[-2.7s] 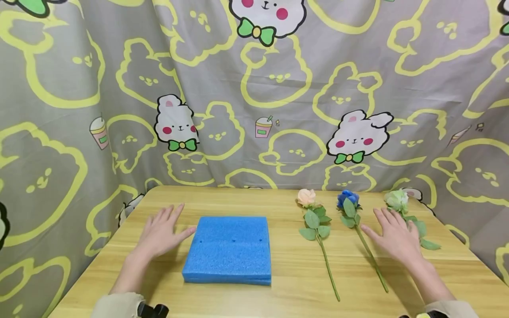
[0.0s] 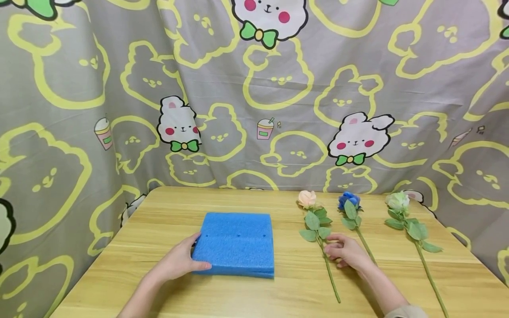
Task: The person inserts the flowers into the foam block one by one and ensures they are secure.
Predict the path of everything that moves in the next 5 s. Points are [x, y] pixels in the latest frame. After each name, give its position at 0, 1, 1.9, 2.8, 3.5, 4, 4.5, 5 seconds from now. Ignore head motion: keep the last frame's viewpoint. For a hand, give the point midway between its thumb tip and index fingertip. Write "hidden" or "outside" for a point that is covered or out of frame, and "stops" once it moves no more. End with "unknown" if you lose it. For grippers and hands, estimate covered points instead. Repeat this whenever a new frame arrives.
peach rose: [317, 231] [316, 229] [325, 212] [308, 189] [298, 171] [272, 164] [247, 166] [229, 166]
right hand: [327, 247] [325, 249] [325, 235] [306, 227] [291, 208] [266, 204] [244, 210] [224, 209]

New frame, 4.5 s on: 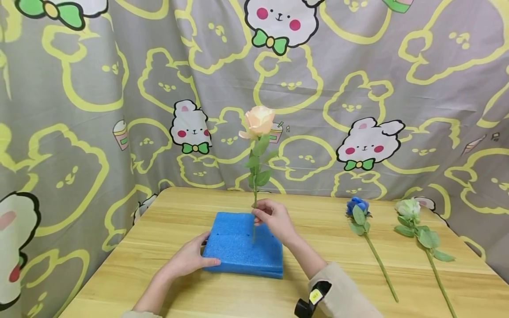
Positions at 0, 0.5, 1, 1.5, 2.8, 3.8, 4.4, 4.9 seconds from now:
peach rose: [256, 168] [239, 168] [224, 170] [220, 175] [215, 182] stops
right hand: [252, 211] [233, 209] [219, 209] [216, 211] [215, 218] [214, 223] [216, 221] [230, 217]

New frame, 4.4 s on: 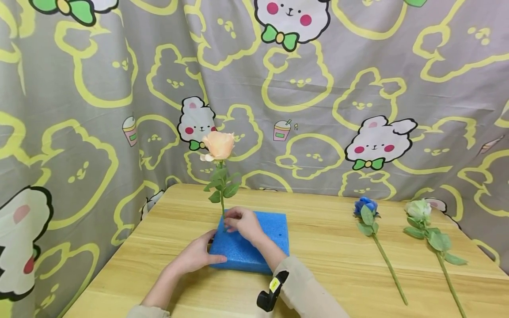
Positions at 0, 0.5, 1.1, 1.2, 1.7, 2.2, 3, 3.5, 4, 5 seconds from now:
right hand: [224, 219] [238, 215] [273, 209] [281, 210] [336, 213] [375, 218] [392, 236] [390, 244] [384, 249] [381, 243]

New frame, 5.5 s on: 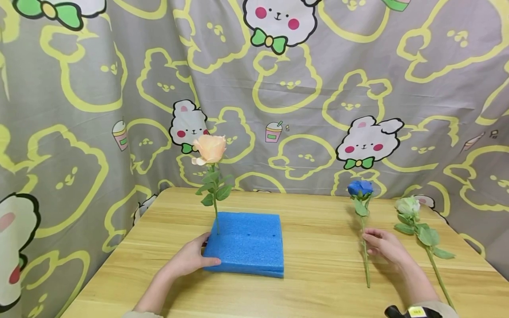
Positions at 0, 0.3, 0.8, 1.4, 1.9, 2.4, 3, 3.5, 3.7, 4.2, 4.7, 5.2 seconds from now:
blue rose: [363, 221] [360, 215] [352, 206] [337, 203] [323, 198] [306, 190] [284, 183] [267, 178] [262, 178] [255, 178] [255, 183] [252, 184]
right hand: [365, 235] [360, 232] [351, 225] [339, 223] [322, 223] [302, 215] [278, 209] [259, 206] [254, 205] [249, 206] [248, 214] [249, 216]

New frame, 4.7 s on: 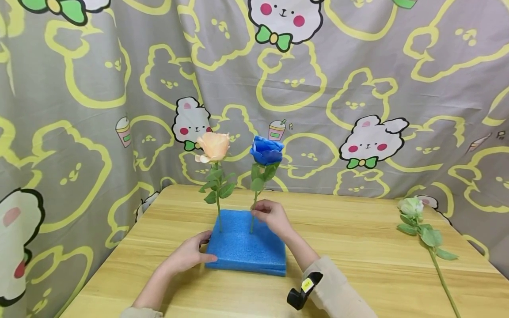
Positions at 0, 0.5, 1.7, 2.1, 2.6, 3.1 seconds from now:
right hand: [251, 213] [251, 215] [250, 222] [252, 221] [270, 219] [313, 230]

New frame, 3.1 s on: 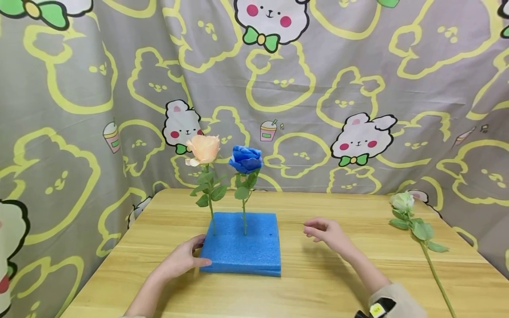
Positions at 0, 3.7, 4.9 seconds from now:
pale green rose: [420, 238] [408, 235] [388, 208]
right hand: [306, 229] [422, 259] [391, 243]

